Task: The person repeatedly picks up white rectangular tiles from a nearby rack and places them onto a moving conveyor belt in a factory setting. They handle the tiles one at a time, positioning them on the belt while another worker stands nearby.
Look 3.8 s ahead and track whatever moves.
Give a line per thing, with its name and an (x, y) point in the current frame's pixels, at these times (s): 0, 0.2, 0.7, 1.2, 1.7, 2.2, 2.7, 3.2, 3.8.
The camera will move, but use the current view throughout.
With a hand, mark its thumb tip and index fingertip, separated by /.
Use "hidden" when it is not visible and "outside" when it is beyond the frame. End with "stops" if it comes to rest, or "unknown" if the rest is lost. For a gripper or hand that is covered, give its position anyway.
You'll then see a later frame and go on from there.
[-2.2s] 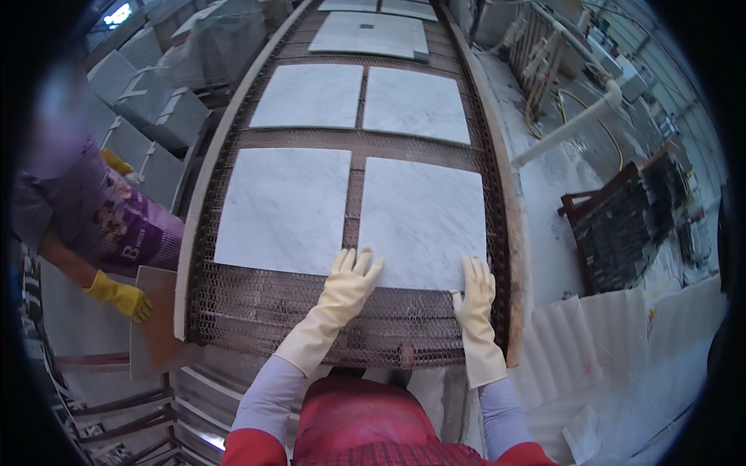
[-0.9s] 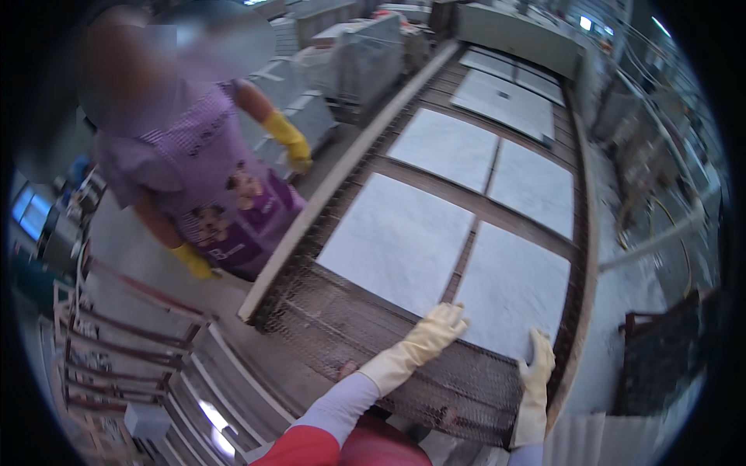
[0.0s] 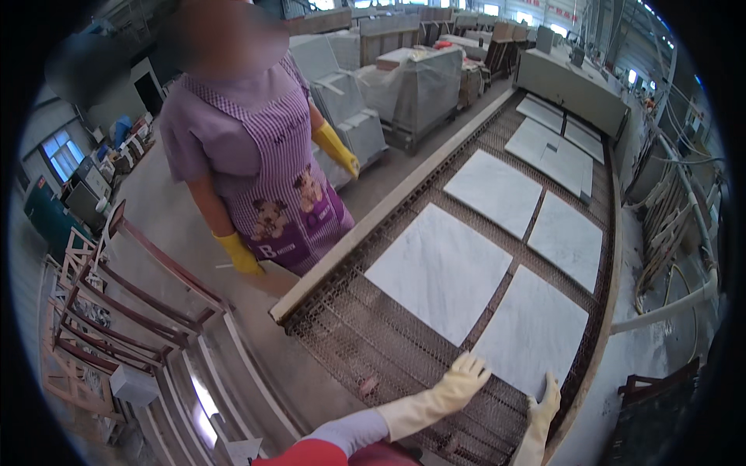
white marble tile: (530, 332) (532, 334) (532, 350) stops
left hand: (472, 381)/(488, 366) (466, 417)/(478, 402) (424, 460)/(408, 464) outside outside outside outside outside (127, 422)/(132, 423)
right hand: (529, 400)/(552, 374) (531, 398)/(551, 372) (527, 383)/(539, 365) (520, 389)/(528, 374) outside outside outside outside (199, 450)/(209, 449)

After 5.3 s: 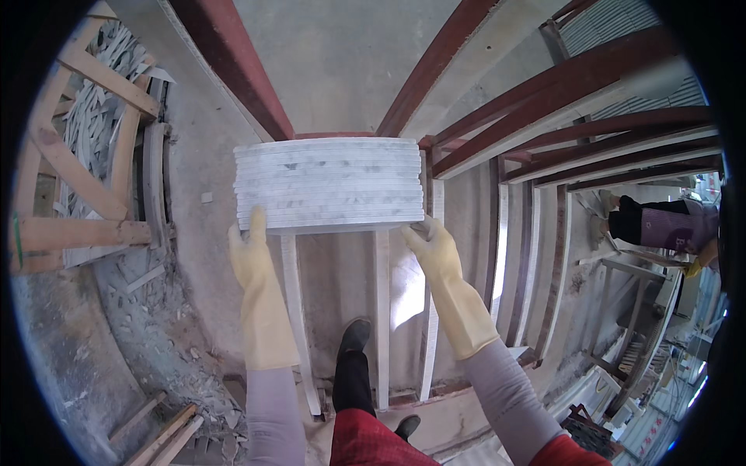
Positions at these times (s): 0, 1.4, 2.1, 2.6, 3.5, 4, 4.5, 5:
white marble tile: (332, 227) (469, 447) outside outside (632, 404) (634, 390) (630, 387) (626, 385)
left hand: (257, 209)/(246, 219) (453, 414)/(450, 419) outside (580, 447)/(574, 449) (645, 378)/(643, 382) (646, 362)/(642, 367) (648, 364)/(646, 361) (624, 374)/(613, 380)
right hand: (404, 227)/(411, 219) (483, 453)/(482, 448) outside outside (623, 414)/(623, 414) (626, 403)/(627, 399) (619, 397)/(619, 392) (625, 399)/(627, 396)

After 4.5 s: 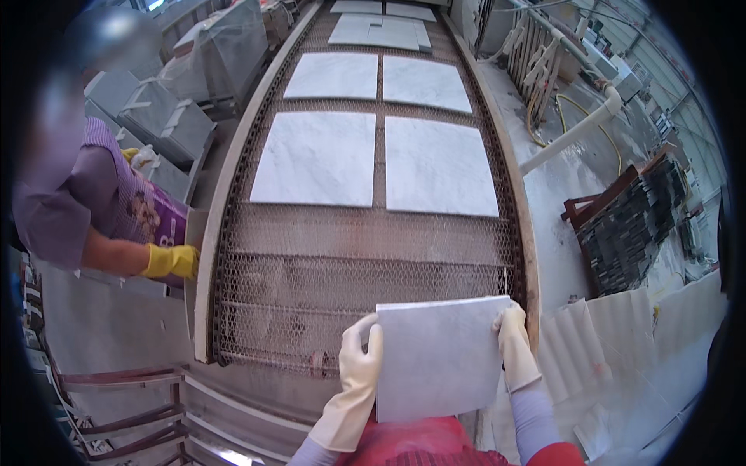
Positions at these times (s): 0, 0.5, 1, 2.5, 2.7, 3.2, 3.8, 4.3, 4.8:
white marble tile: (441, 356) (435, 357) (431, 353) (427, 350) (403, 348) (300, 278) (304, 273) (303, 270) (304, 267)
left hand: (376, 329)/(371, 323) (367, 397)/(374, 411) (354, 400)/(375, 411) (401, 391)/(403, 376) (379, 392)/(385, 378) (263, 325)/(275, 315) (260, 320)/(273, 313) (263, 311)/(271, 305) (256, 325)/(260, 319)
right hand: (502, 315)/(497, 301) (507, 321)/(509, 302) (492, 395)/(491, 391) (494, 399)/(482, 407) (478, 402)/(461, 405) (352, 338)/(346, 338) (345, 330)/(345, 332) (352, 327)/(351, 326) (410, 394)/(399, 373)

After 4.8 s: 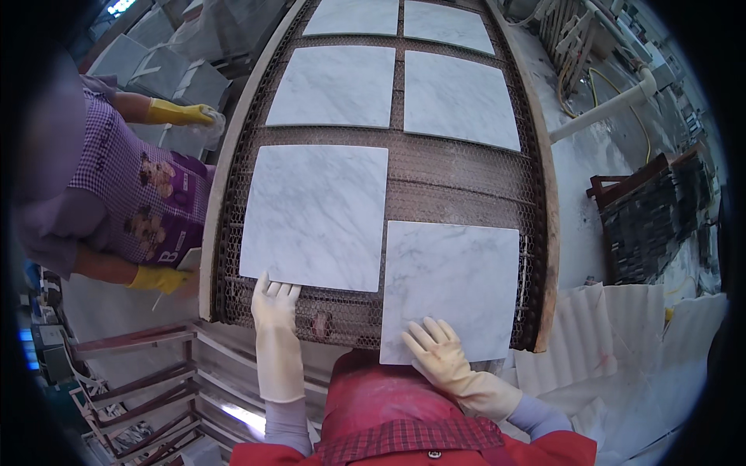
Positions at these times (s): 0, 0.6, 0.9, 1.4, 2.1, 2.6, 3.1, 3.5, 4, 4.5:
white marble tile: (316, 214) (317, 195) stops
white marble tile: (450, 291) (449, 284) (456, 257) (462, 221) (465, 214) (465, 191) stops
left hand: (262, 276)/(268, 270) (395, 355)/(408, 335) (398, 322)/(412, 304) (404, 278)/(419, 259) (408, 275)/(422, 254) (410, 236)/(406, 199) (371, 300)/(351, 311) (393, 325)/(378, 331) (392, 340)/(378, 346) (386, 346)/(374, 350)
right hand: (420, 358)/(410, 333) (452, 352)/(442, 339) (458, 333)/(448, 308) (465, 297)/(454, 267) (464, 287)/(458, 258) (469, 278)/(465, 249) (470, 263)/(467, 238) (470, 253)/(468, 233) stops

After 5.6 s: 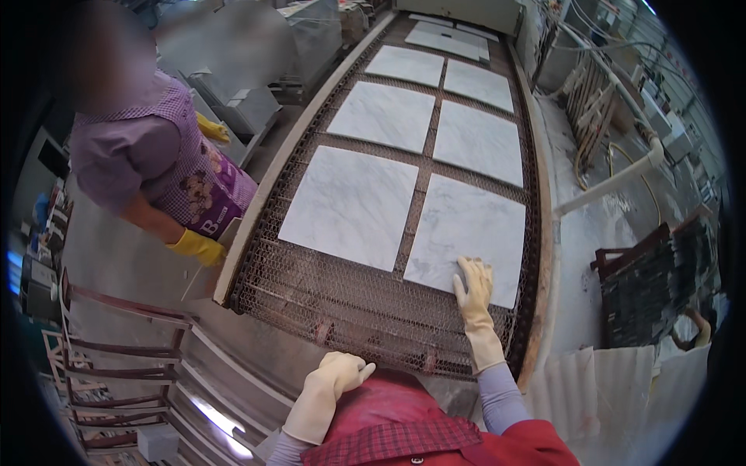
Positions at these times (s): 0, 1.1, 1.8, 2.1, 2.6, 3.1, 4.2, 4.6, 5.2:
left hand: (375, 368)/(359, 375) (357, 364)/(341, 377) (338, 367)/(328, 384) (334, 362)/(325, 377) (338, 369)/(330, 383) (352, 376)/(353, 370) (410, 406)/(415, 395) (402, 410)/(402, 404) (380, 428)/(385, 431)
right hand: (457, 275)/(463, 260) (353, 173)/(358, 155) (352, 166)/(362, 149) (356, 167)/(364, 150) (360, 187)/(368, 168) (362, 234)/(363, 213) (320, 368)/(312, 335) (319, 409)/(302, 384) (316, 452)/(295, 436)

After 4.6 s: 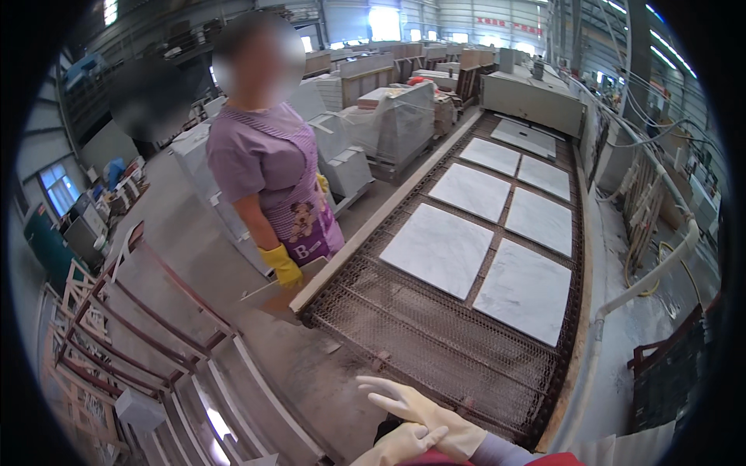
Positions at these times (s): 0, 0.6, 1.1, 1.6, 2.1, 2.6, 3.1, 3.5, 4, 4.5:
left hand: (441, 435)/(440, 435) (413, 453)/(412, 461) outside unknown
right hand: (377, 401)/(364, 382) (349, 449)/(330, 434) outside unknown

